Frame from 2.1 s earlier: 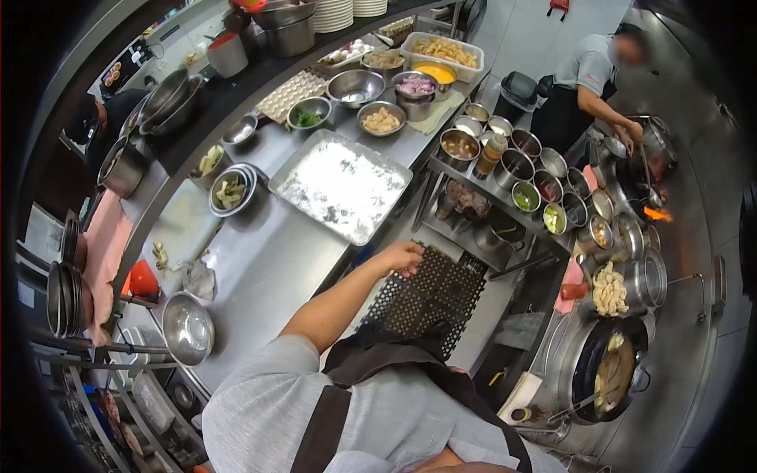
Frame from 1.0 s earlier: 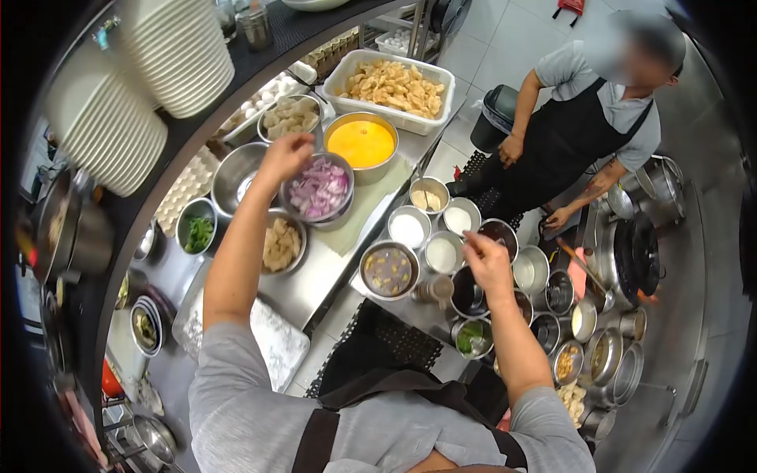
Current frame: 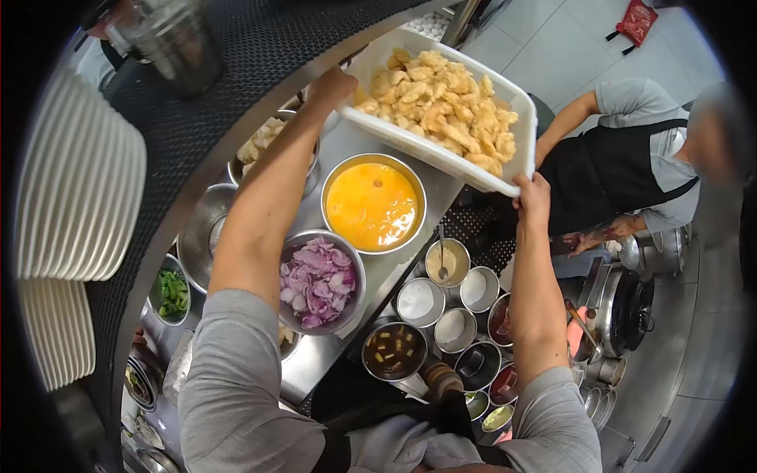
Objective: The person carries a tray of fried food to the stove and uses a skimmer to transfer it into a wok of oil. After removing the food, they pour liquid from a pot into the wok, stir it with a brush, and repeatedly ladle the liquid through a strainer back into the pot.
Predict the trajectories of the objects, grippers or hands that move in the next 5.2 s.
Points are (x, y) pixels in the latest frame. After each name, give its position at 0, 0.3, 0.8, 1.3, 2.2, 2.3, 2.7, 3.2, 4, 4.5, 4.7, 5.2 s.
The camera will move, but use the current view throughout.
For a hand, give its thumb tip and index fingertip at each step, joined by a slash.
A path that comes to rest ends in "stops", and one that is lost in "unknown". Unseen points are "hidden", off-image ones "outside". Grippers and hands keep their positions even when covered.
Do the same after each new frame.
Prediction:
white plastic basket of fried food: (438, 109) (498, 226) outside outside (189, 445) stops
perforated steel skimmer: (537, 446) (537, 446) (537, 446) (537, 446) (537, 446) (537, 446) (537, 446) (537, 446) (537, 446) (533, 453) (531, 463) outside
batch of pale fried pieces: (539, 444) (539, 444) (539, 444) (539, 444) (539, 444) (539, 444) (539, 444) (539, 444) (539, 444) (535, 452) (533, 462) outside
left hand: (350, 84)/(338, 78) (358, 168)/(346, 150) outside outside outside outside outside outside (513, 457)/(507, 456) outside outside outside
right hand: (518, 177)/(517, 177) (578, 337)/(586, 319) outside outside unknown

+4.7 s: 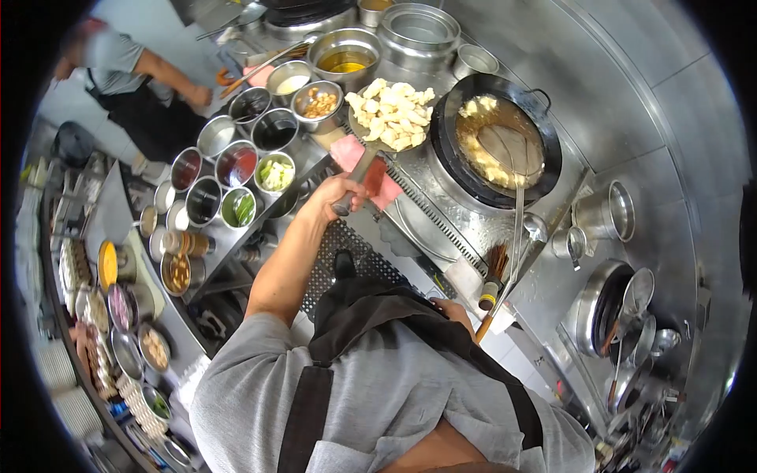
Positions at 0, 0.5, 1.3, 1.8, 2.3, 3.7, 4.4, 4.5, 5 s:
perforated steel skimmer: (389, 117) (365, 171) outside outside outside (331, 351) (268, 310) (261, 302) (376, 319)
batch of pale fried pieces: (392, 114) (365, 162) outside outside hidden hidden hidden hidden hidden
left hand: (362, 188)/(363, 180) (377, 319)/(368, 293) outside outside outside outside/(380, 465) outside outside outside
right hand: (433, 315)/(433, 303) (454, 329)/(447, 317) (418, 385)/(411, 378) (423, 400)/(418, 394) (435, 383)/(430, 377) (393, 409)/(390, 406) (342, 368)/(343, 369) (337, 367)/(337, 369) (396, 384)/(398, 384)

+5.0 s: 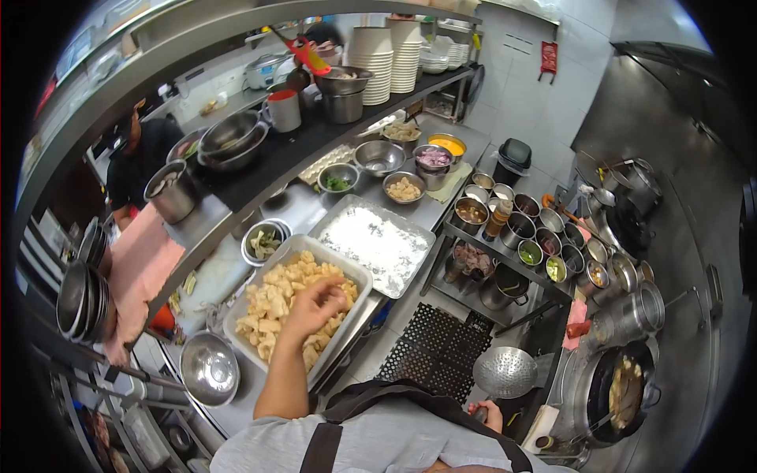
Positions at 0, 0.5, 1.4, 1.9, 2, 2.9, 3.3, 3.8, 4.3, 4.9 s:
perforated steel skimmer: (505, 372) (530, 324) (568, 266) (613, 303) (614, 309) (624, 324) (623, 326) (616, 323) stops
long-handled wire mesh strainer: (627, 393) (627, 393) (627, 393) (648, 408) (646, 415) (636, 376) (639, 369) (633, 329) (652, 401) (633, 378)
batch of pale fried pieces: (625, 390) (625, 390) (625, 390) (625, 390) (625, 390) (628, 367) (631, 359) (616, 327) stops
left hand: (340, 299)/(342, 281) (452, 353)/(454, 352) (528, 311)/(528, 303) (584, 306)/(583, 306) (586, 307)/(585, 307) (605, 321)/(604, 322) (606, 323)/(605, 325) (597, 321)/(597, 324) stops
right hand: (482, 401)/(479, 404) (479, 364)/(471, 360) (581, 430)/(596, 434) (606, 450)/(614, 447) (604, 448)/(610, 448) (607, 405)/(608, 405) (612, 400)/(612, 399) (608, 388)/(613, 384) (609, 433)/(615, 431) (604, 410)/(604, 409)

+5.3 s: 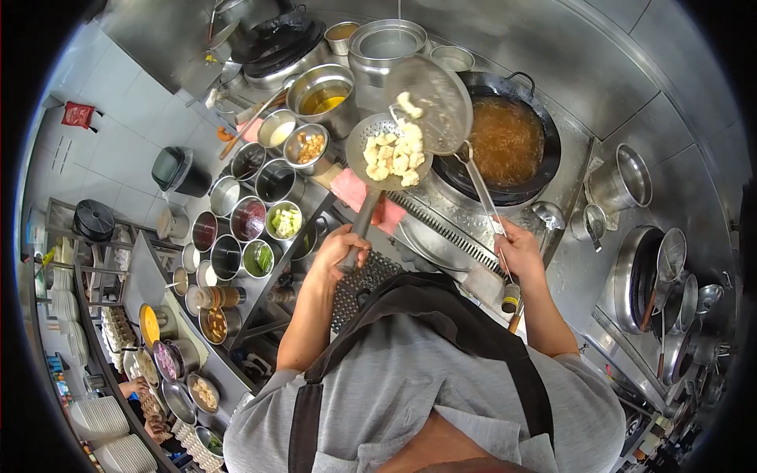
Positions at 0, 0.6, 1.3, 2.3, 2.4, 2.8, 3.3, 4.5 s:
perforated steel skimmer: (389, 151) (383, 138) (385, 131) stops
long-handled wire mesh strainer: (428, 106) (543, 105) (500, 113) (592, 171) (576, 160) (600, 128) (528, 147) (588, 164)
batch of pale fried pieces: (394, 154) (385, 141) (386, 133) stops
left hand: (362, 241)/(368, 228) (354, 206)/(357, 203) (303, 227)/(303, 229) (351, 281)/(352, 284) (352, 285)/(349, 285) (347, 300)/(343, 301) (356, 291)/(358, 295) (387, 212)/(375, 201)
right hand: (498, 237)/(494, 218) (554, 223)/(558, 208) (508, 188)/(507, 182) (583, 233)/(584, 225) (582, 233)/(582, 227) (587, 236)/(590, 222) (548, 244)/(547, 232) (575, 238)/(578, 224)

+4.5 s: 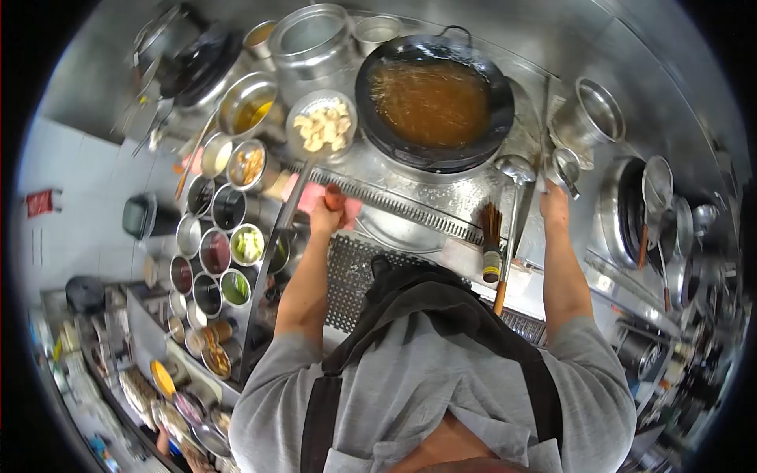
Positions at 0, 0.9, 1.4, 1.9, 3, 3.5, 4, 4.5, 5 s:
perforated steel skimmer: (321, 125) (316, 127) (310, 133) (282, 246) outside outside outside outside (306, 362)
long-handled wire mesh strainer: (546, 106) (461, 91) (442, 102) (440, 94) stops
batch of pale fried pieces: (322, 127) (318, 130) (313, 136) (289, 245) outside outside hidden hidden hidden
left hand: (342, 209)/(328, 200) (310, 203)/(309, 201) (307, 214)/(306, 215) (357, 371)/(345, 344) outside outside outside outside (397, 421)/(385, 410)
right hand: (547, 191)/(548, 175) (494, 189)/(492, 179) (497, 187)/(496, 177) (462, 263)/(449, 252) (457, 375)/(450, 371) (473, 369)/(467, 364) (464, 362)/(457, 357) (451, 353)/(445, 349) (453, 328)/(446, 322)

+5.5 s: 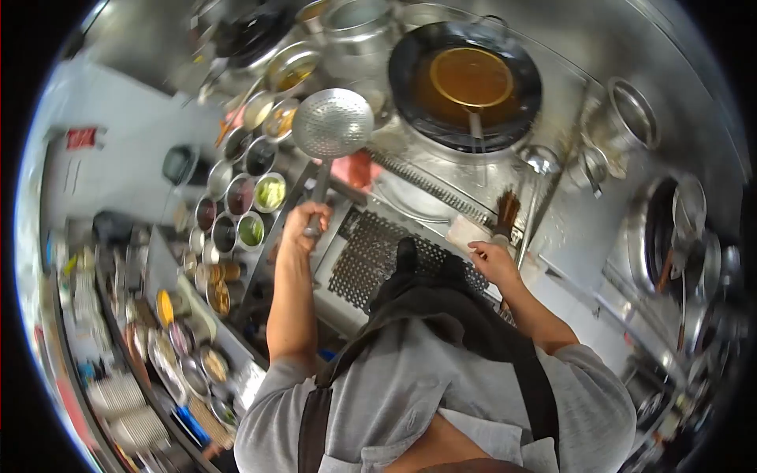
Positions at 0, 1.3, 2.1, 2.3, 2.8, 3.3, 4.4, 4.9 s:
perforated steel skimmer: (332, 124) (358, 87) (358, 87) (358, 87) (358, 87) (358, 87) hidden hidden
long-handled wire mesh strainer: (471, 78) (471, 78) (471, 78) (471, 78) (471, 54) (573, 101) (661, 162) (655, 155)
folded red cloth: (360, 169) (360, 169) (358, 166) (358, 165) (360, 165) (458, 119) (621, 96) (595, 40)
steel oil pot: (622, 117) (622, 117) (622, 117) (622, 117) (622, 117) (622, 117) (634, 126) (620, 93)
left hand: (322, 207)/(325, 205) (334, 250)/(330, 249) (362, 167)/(347, 160) (364, 169)/(350, 159) (365, 174)/(363, 164) (461, 130)/(458, 120) (620, 97)/(616, 98) (591, 45)/(589, 40)
right hand: (472, 256)/(470, 247) (512, 237)/(515, 231) (521, 283)/(523, 281) (486, 194)/(511, 183) (483, 122)/(483, 121) (585, 152)/(587, 139) (635, 244)/(638, 236) (613, 268)/(618, 256)

